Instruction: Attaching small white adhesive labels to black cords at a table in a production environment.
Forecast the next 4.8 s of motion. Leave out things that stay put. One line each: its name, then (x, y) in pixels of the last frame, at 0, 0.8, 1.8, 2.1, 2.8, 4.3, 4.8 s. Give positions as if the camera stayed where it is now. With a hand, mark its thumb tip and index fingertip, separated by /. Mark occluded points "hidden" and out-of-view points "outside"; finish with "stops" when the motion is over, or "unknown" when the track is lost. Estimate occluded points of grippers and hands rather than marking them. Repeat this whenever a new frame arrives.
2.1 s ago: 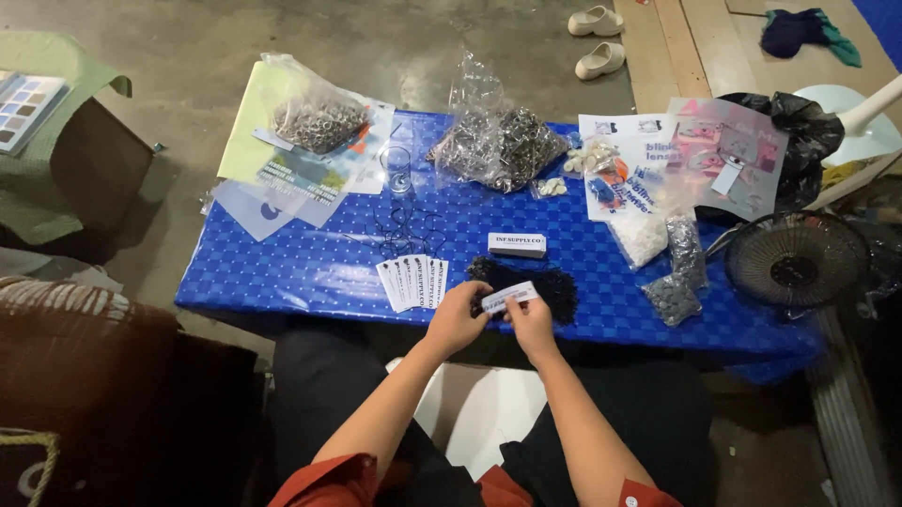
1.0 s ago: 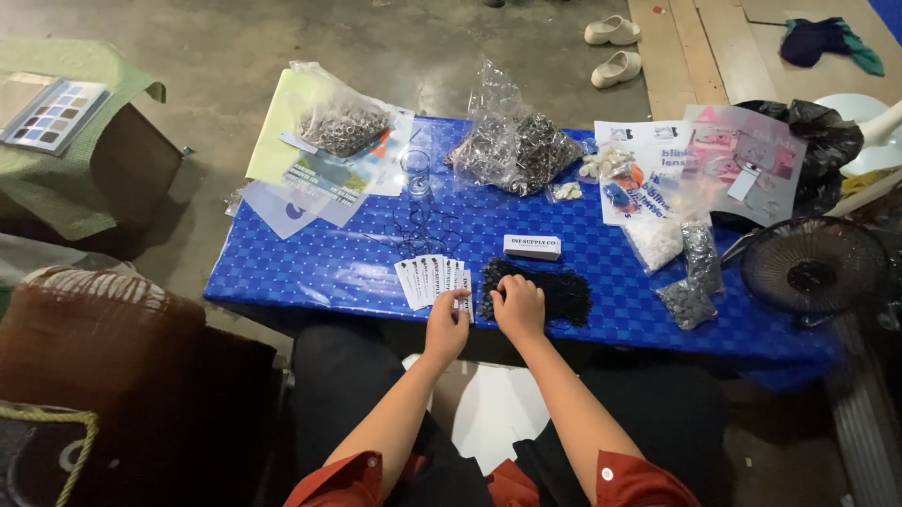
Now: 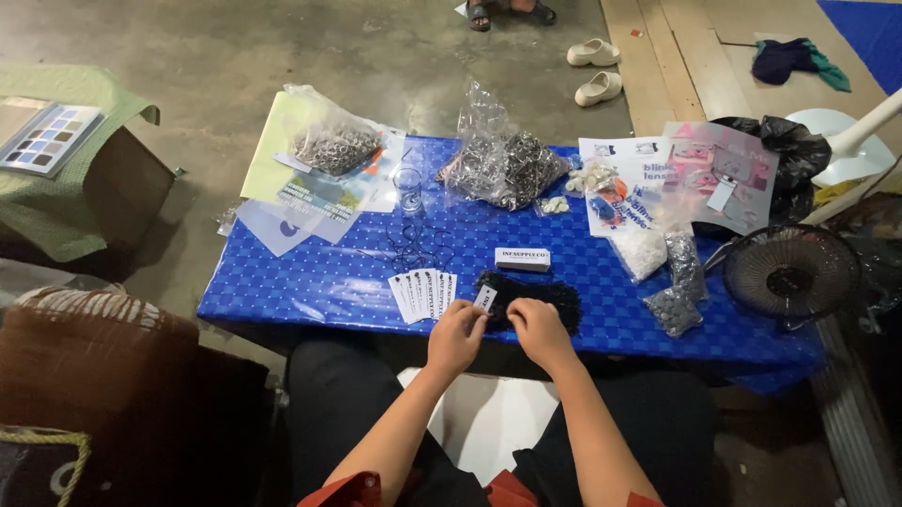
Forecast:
white printed tag: (482, 303) (485, 318) (490, 337) (488, 334) (488, 339) (479, 348) (482, 352)
thin black cord: (502, 315) (521, 313) (500, 320) (499, 317) (499, 319) (492, 326) (500, 331)
left hand: (485, 319)/(487, 318) (485, 335)/(486, 335) (486, 351)/(498, 305) (485, 347)/(494, 305) (486, 348)/(499, 308) (489, 329)/(486, 322) (493, 336)/(493, 329)
right hand: (511, 313)/(506, 315) (550, 299)/(548, 302) (497, 315)/(493, 314) (502, 315)/(496, 315) (498, 316)/(500, 321) (496, 320)/(486, 321) (504, 318)/(501, 321)

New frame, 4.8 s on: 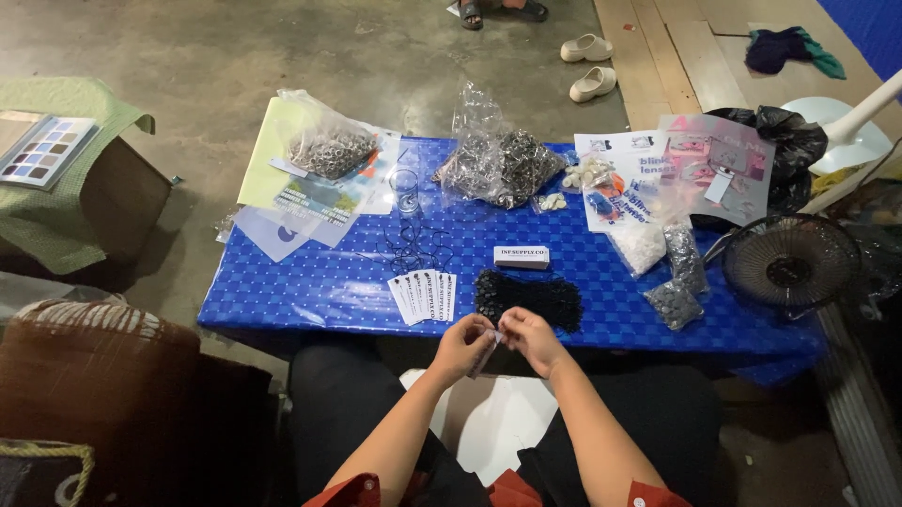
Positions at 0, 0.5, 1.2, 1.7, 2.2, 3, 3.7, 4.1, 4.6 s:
white printed tag: (483, 353) (489, 361) (481, 343) (437, 271) (438, 295) stops
thin black cord: (500, 332) (531, 320) (519, 306) (426, 238) (430, 255) hidden hidden hidden hidden
left hand: (493, 338)/(494, 330) (503, 347)/(503, 338) (482, 330)/(492, 312) (434, 253)/(437, 235) (432, 285)/(444, 270) (457, 314)/(466, 309) (473, 340)/(482, 330) stops
right hand: (504, 319)/(501, 322) (575, 291)/(570, 292) (573, 292)/(571, 290) (565, 298)/(567, 291) (563, 301)/(564, 293) (543, 295)/(538, 289) (529, 264)/(531, 247) stops

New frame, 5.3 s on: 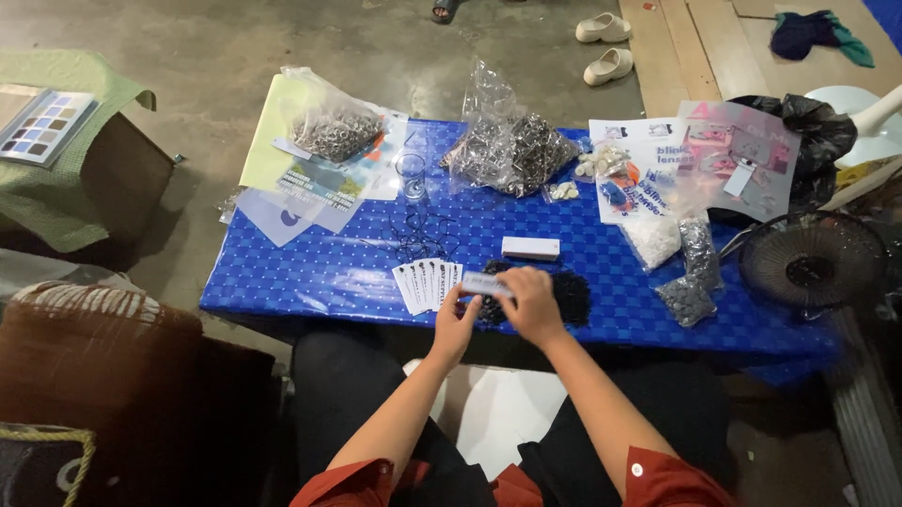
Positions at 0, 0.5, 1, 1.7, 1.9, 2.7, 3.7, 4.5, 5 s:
white printed tag: (488, 284) (474, 317) (470, 303) (470, 295) (458, 293) (471, 305) (493, 308) (494, 315) (491, 315)
thin black cord: hidden hidden hidden (504, 300) (502, 292) (533, 285) (502, 301) (508, 305) (514, 308)
left hand: (479, 298)/(473, 284) (464, 310)/(469, 291) (476, 304)/(481, 286) (489, 296)/(475, 276) (478, 292)/(463, 275) (491, 306)/(478, 284) (499, 310)/(502, 298) stops
right hand: (494, 295)/(496, 279) (514, 304)/(511, 301) (516, 298)/(514, 300) (514, 298)/(511, 299) (525, 296)/(522, 297) (579, 275)/(571, 269) (502, 300)/(502, 306) (503, 314)/(506, 297) (516, 313)/(523, 298)

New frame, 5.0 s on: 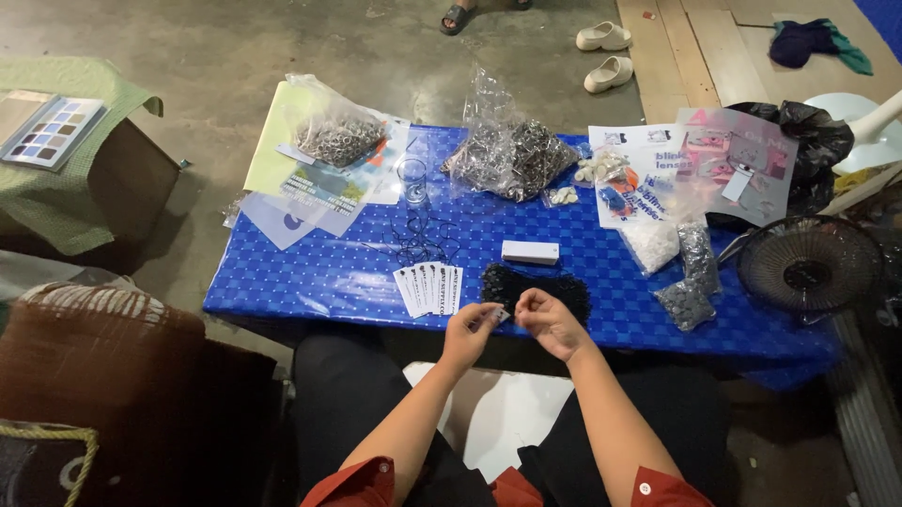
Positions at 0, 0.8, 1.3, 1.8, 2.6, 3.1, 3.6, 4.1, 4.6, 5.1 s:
white printed tag: (490, 320) (505, 366) (458, 261) (447, 285) stops
thin black cord: (513, 313) (548, 318) (453, 226) (441, 241) (438, 245) hidden hidden hidden hidden hidden
thin black cord: hidden hidden hidden hidden hidden hidden (505, 311) (527, 302) (552, 282) (573, 284)
left hand: (497, 318)/(501, 307) (517, 364)/(532, 340) (464, 254)/(459, 225) (454, 275)/(456, 251) (452, 281)/(450, 264) (504, 322)/(502, 314) (501, 313)/(500, 308) (487, 313)/(486, 309) (505, 285)/(508, 280) (513, 262)/(521, 256)
right hand: (515, 318)/(522, 303) (578, 282)/(585, 280) (581, 282)/(582, 279) (579, 284)/(578, 280) (562, 294)/(563, 288) (516, 312)/(510, 309) (510, 315)/(509, 312) (570, 292)/(568, 292) (597, 286)/(588, 277) (586, 287)/(583, 278)

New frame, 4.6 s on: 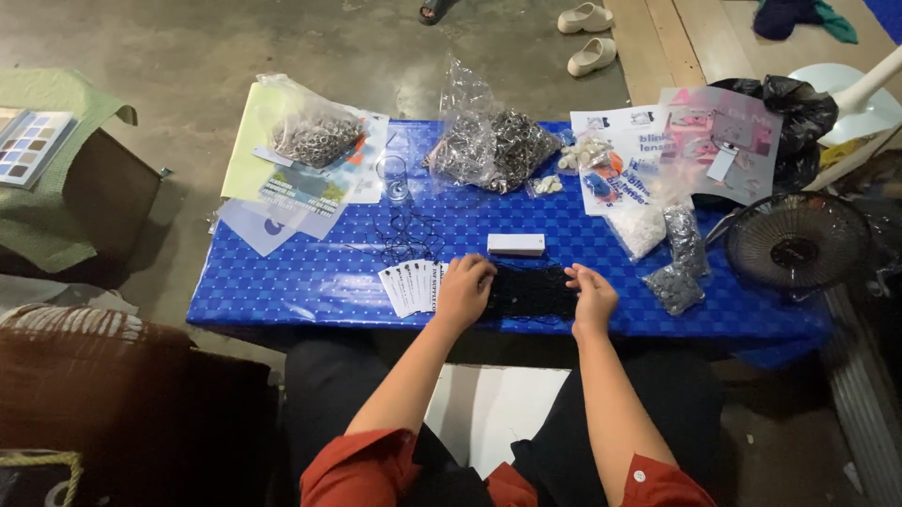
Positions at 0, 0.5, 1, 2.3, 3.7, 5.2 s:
white printed tag: (516, 242) (518, 240) (517, 239) (493, 339) (492, 341) (486, 334)
thin black cord: (536, 273) (557, 274) (554, 276) (520, 308) (504, 327) (537, 304)
left hand: (489, 279)/(492, 274) (498, 255)/(505, 249) (497, 247)/(502, 245) (489, 362)/(495, 312) (479, 356)/(500, 318) (488, 336)/(491, 330)
right hand: (581, 275)/(572, 266) (571, 276)/(567, 268) (567, 278)/(562, 269) (521, 311)/(520, 315) (501, 331)/(503, 329) (595, 275)/(595, 279)

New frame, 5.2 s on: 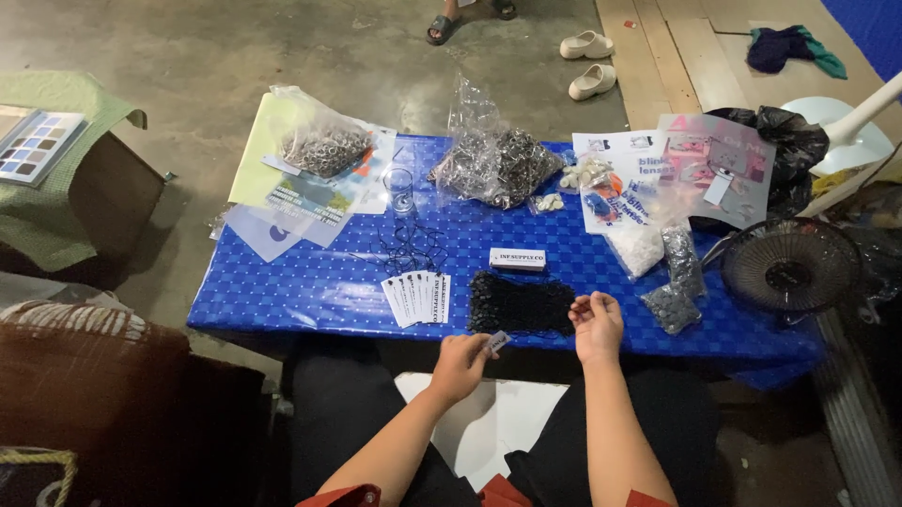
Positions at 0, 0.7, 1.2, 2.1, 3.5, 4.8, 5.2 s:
white printed tag: (489, 348) (502, 396) (496, 376) (429, 291) (434, 296) stops
thin black cord: (540, 320) (551, 347) (535, 333) (424, 251) hidden hidden hidden
left hand: (491, 350)/(494, 344) (498, 397)/(524, 374) (495, 380)/(516, 343) (431, 294)/(433, 262) (480, 353)/(478, 360) stops
right hand: (596, 293)/(597, 296) (579, 295)/(584, 300) (586, 297)/(590, 301) (582, 301)/(586, 305) (572, 299)/(572, 303) (533, 264)/(531, 248) (534, 263)/(533, 246)

